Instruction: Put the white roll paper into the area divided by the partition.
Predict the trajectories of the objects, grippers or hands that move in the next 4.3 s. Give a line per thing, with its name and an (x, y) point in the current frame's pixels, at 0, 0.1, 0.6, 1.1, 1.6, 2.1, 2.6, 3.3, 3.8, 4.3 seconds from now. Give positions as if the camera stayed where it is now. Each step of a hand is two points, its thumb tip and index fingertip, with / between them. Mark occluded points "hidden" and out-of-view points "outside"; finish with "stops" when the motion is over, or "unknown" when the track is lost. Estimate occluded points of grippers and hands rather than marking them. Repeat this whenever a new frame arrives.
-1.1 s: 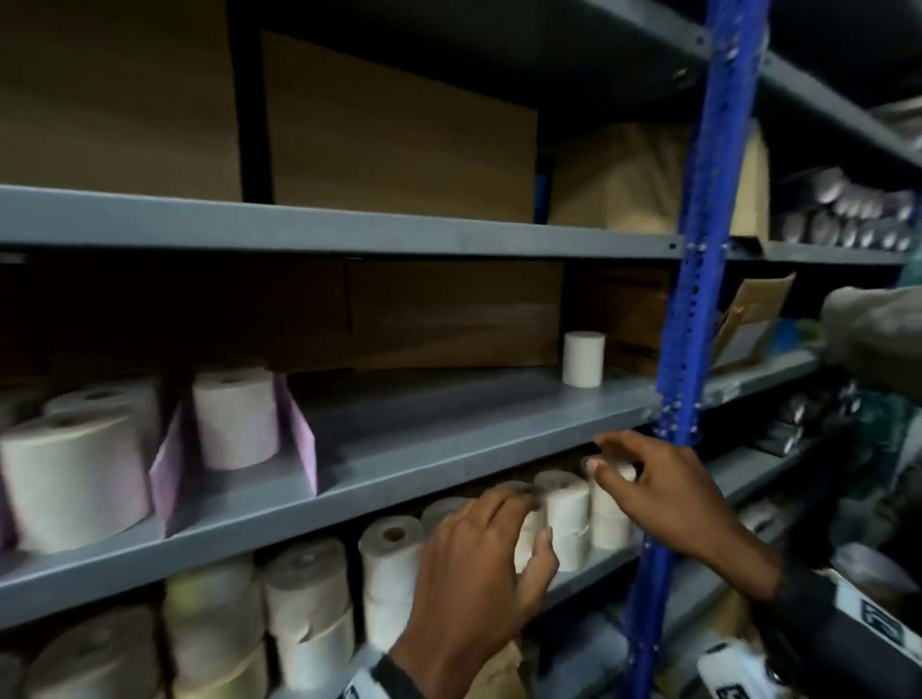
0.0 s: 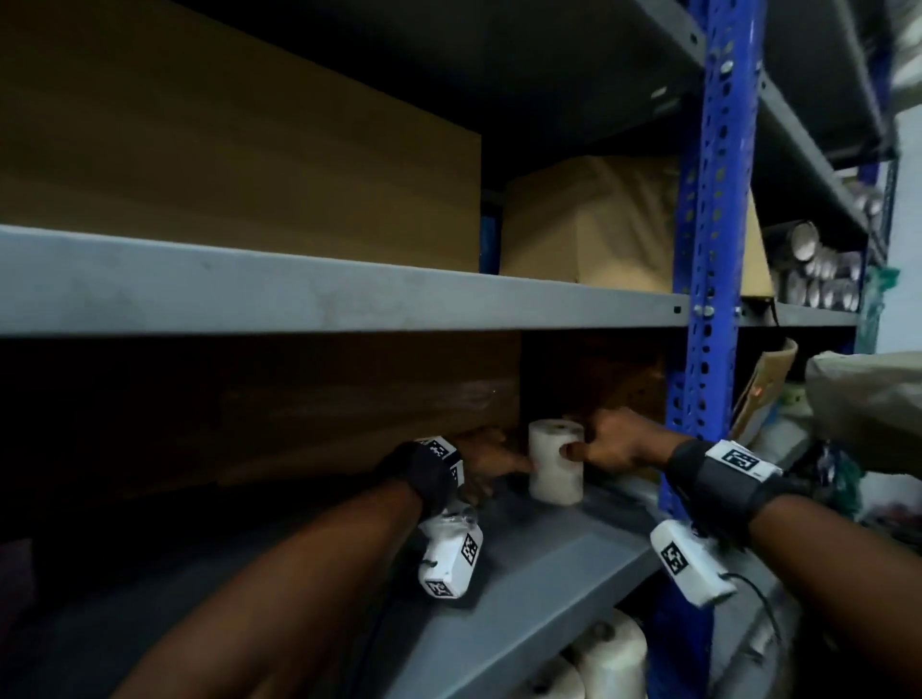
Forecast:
white paper roll: (556, 461) (553, 461) (555, 461) (632, 455) hidden hidden hidden hidden hidden hidden
left hand: (540, 467)/(521, 468) (541, 468)/(526, 466) (552, 484)/(545, 472) (622, 513)/(614, 449) outside unknown
right hand: (562, 449)/(577, 426) (557, 444)/(566, 413) (550, 449)/(555, 425) (637, 434)/(609, 386) outside/(861, 678) unknown

